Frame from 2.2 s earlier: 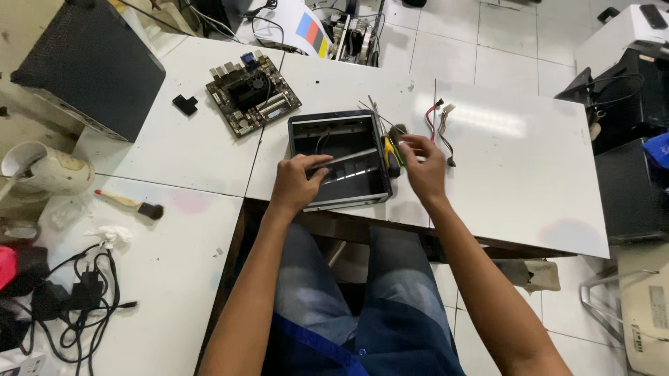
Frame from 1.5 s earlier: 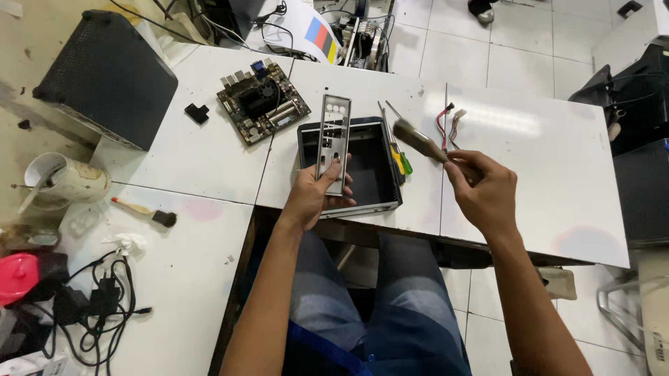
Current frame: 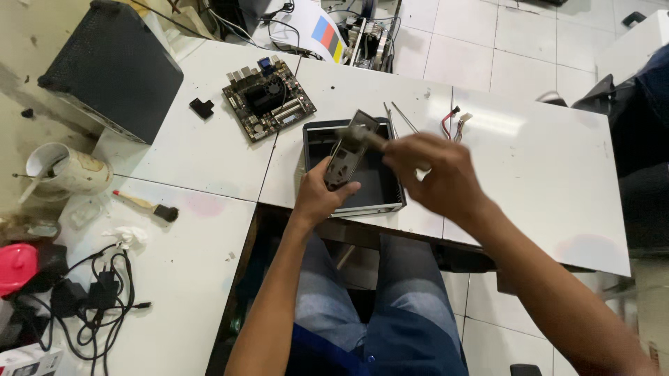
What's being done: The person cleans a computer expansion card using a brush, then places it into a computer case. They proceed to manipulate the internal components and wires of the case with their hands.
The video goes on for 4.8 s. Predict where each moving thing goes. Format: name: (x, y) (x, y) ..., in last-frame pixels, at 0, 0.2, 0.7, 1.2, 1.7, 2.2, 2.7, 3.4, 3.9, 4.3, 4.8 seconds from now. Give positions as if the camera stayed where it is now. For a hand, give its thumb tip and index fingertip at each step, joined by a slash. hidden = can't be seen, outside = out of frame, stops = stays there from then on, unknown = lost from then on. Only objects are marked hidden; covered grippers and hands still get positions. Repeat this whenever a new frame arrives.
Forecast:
metal I/O shield plate: (350, 149) (354, 150) (350, 147) (334, 141) (333, 145) (340, 153) (349, 157) (355, 156) (357, 157) (349, 153) (344, 154)
wide wooden-handled paintbrush: (389, 148) (369, 181) (374, 187) (379, 178) (374, 178) (394, 152) (418, 143) (410, 148) (399, 160) (389, 169) (373, 193)
left hand: (356, 181)/(344, 174) (357, 178)/(346, 173) (352, 172)/(343, 172) (310, 158)/(341, 152) (308, 159)/(338, 152) (327, 161)/(342, 176) (335, 166)/(347, 180) (342, 164)/(351, 180) (334, 164)/(354, 179) (324, 165)/(348, 169) (321, 165)/(342, 165)
right hand: (389, 156)/(381, 151) (379, 188)/(365, 185) (383, 195)/(374, 189) (387, 181)/(385, 184) (384, 174)/(381, 178) (403, 152)/(402, 152) (430, 144)/(426, 147) (417, 148)/(412, 153) (409, 155)/(401, 162) (399, 170)/(395, 172) (379, 191)/(374, 194)

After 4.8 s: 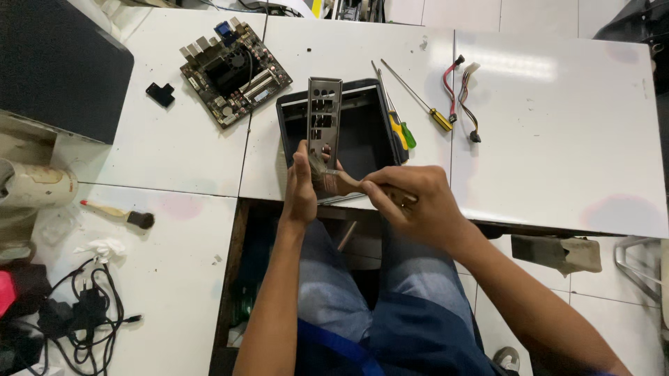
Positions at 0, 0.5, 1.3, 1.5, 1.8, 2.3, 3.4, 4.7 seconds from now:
metal I/O shield plate: (324, 134) (334, 135) stops
wide wooden-handled paintbrush: (358, 185) (396, 135) (385, 165) (423, 116) (420, 125) (419, 126) (411, 136) (358, 200)
left hand: (295, 153)/(325, 146) (312, 149)/(336, 153) (320, 148)/(338, 161) (323, 149)/(334, 160) (323, 149)/(333, 163) (321, 149)/(337, 162) (322, 149)/(337, 161) (303, 152)/(338, 152)
right hand: (364, 183)/(359, 186) (412, 132)/(405, 140) (401, 160)/(395, 166) (448, 116)/(441, 122) (441, 124)/(435, 131) (435, 124)/(427, 129) (426, 135)/(420, 142) (366, 196)/(365, 202)

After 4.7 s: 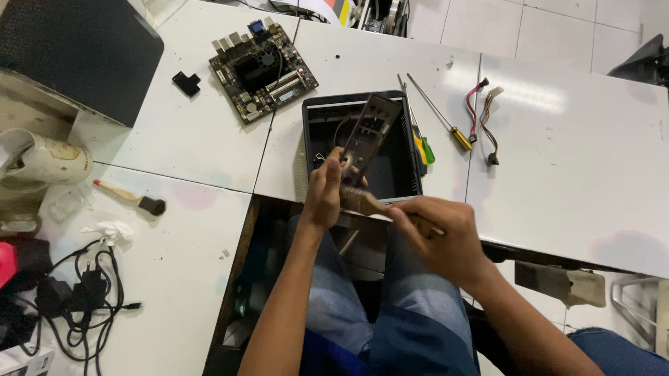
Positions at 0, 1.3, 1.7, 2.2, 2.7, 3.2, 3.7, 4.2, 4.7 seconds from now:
metal I/O shield plate: (365, 142) (366, 140) (359, 138) (359, 134) (362, 143) (362, 145) (367, 137) (361, 134) (352, 134)
wide wooden-handled paintbrush: (383, 209) (392, 175) (375, 195) (385, 172) (427, 134) (437, 141) (392, 197) (405, 181) (437, 162)
left hand: (330, 156)/(360, 159) (332, 152)/(361, 148) (332, 155)/(357, 144) (328, 152)/(359, 149) (335, 150)/(362, 151) (335, 149)/(363, 156) (330, 149)/(361, 153) (341, 153)/(358, 160) (343, 163)/(351, 150)
right hand: (392, 206)/(389, 212) (402, 166)/(397, 173) (382, 192)/(379, 200) (395, 167)/(393, 180) (450, 129)/(445, 138) (461, 138)/(451, 142) (404, 196)/(398, 201) (423, 172)/(416, 182) (461, 149)/(454, 163)

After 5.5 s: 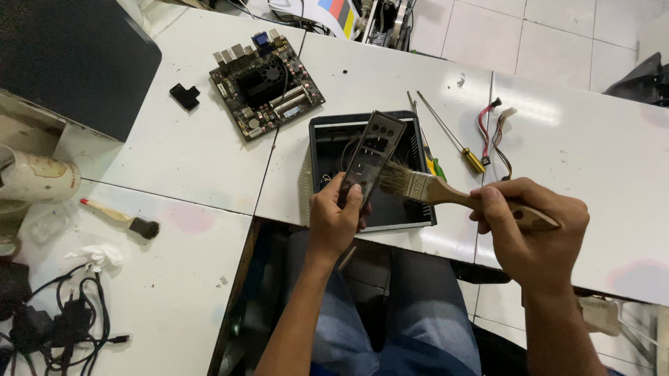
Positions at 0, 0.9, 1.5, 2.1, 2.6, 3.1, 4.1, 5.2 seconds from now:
metal I/O shield plate: (370, 162) (366, 159) (366, 158) (366, 159) (375, 163) (376, 168) (352, 155) (353, 177)
wide wooden-handled paintbrush: (460, 198) (464, 198) (459, 201) (462, 202) (458, 178) (475, 188) (489, 174) (481, 179)
left hand: (358, 186)/(363, 199) (361, 193)/(366, 191) (359, 192)/(364, 177) (358, 184)/(363, 198) (358, 184)/(370, 183) (363, 176)/(371, 198) (353, 171)/(365, 173) (345, 168)/(359, 153)
right hand: (490, 185)/(479, 199) (490, 186)/(480, 198) (485, 188)/(474, 200) (490, 191)/(480, 200) (487, 173)/(478, 179) (516, 178)/(502, 187) (527, 169)/(515, 178) (511, 168)/(502, 181)

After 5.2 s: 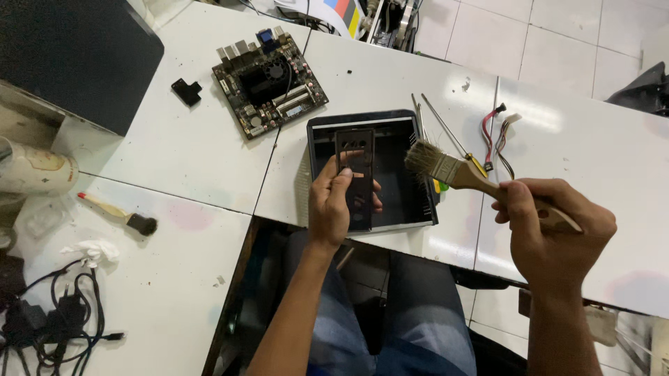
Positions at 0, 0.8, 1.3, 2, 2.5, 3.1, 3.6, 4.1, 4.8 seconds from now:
wide wooden-handled paintbrush: (486, 187) (482, 188) (487, 188) (474, 201) (478, 200) (477, 201) (476, 203) (448, 214) (459, 173)
left hand: (348, 170)/(362, 156) (352, 171)/(359, 148) (353, 169)/(364, 152) (344, 160)/(359, 165) (356, 161)/(358, 163) (359, 170)/(358, 168) (361, 175)/(357, 167) (349, 164)/(367, 160) (345, 161)/(368, 152)
right hand: (516, 177)/(507, 189) (512, 181)/(503, 191) (520, 182)/(510, 191) (510, 198)/(502, 204) (512, 197)/(504, 203) (513, 197)/(506, 202) (510, 199)/(503, 204) (472, 214)/(467, 218) (503, 173)/(489, 179)

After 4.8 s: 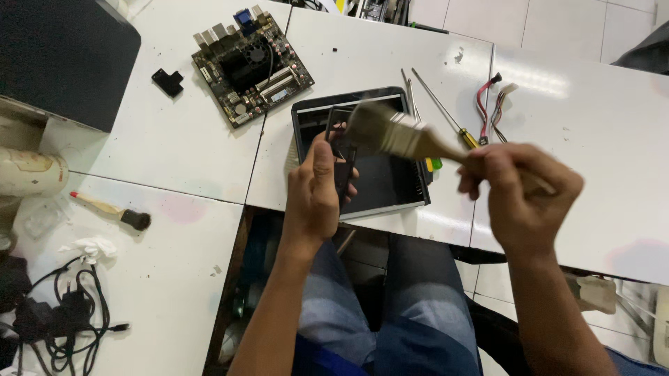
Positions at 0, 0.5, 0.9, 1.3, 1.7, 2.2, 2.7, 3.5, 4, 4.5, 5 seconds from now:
metal I/O shield plate: (339, 157) (339, 159) (362, 164) (360, 165) (369, 179) (368, 169) (363, 197) (364, 205) (368, 209) stops
wide wooden-handled paintbrush: (444, 150) (470, 116) (440, 135) stops
left hand: (321, 145)/(350, 134) (330, 135)/(357, 133) (376, 172)/(375, 155) (381, 184)/(387, 130) (340, 160)/(349, 153) (338, 186)/(347, 186) (348, 198)/(354, 191) (367, 225)/(365, 204) (363, 221)/(370, 206) (362, 222)/(367, 210) (364, 221)/(369, 212)
right hand: (489, 148)/(475, 155) (476, 139)/(476, 133) (415, 165)/(416, 126) (391, 178)/(382, 164) (400, 175)/(391, 171) (402, 164)/(396, 171) (394, 197)/(387, 193) (393, 202)/(392, 199) (397, 202)/(390, 201) (399, 216)/(390, 207) (400, 215)/(395, 209)

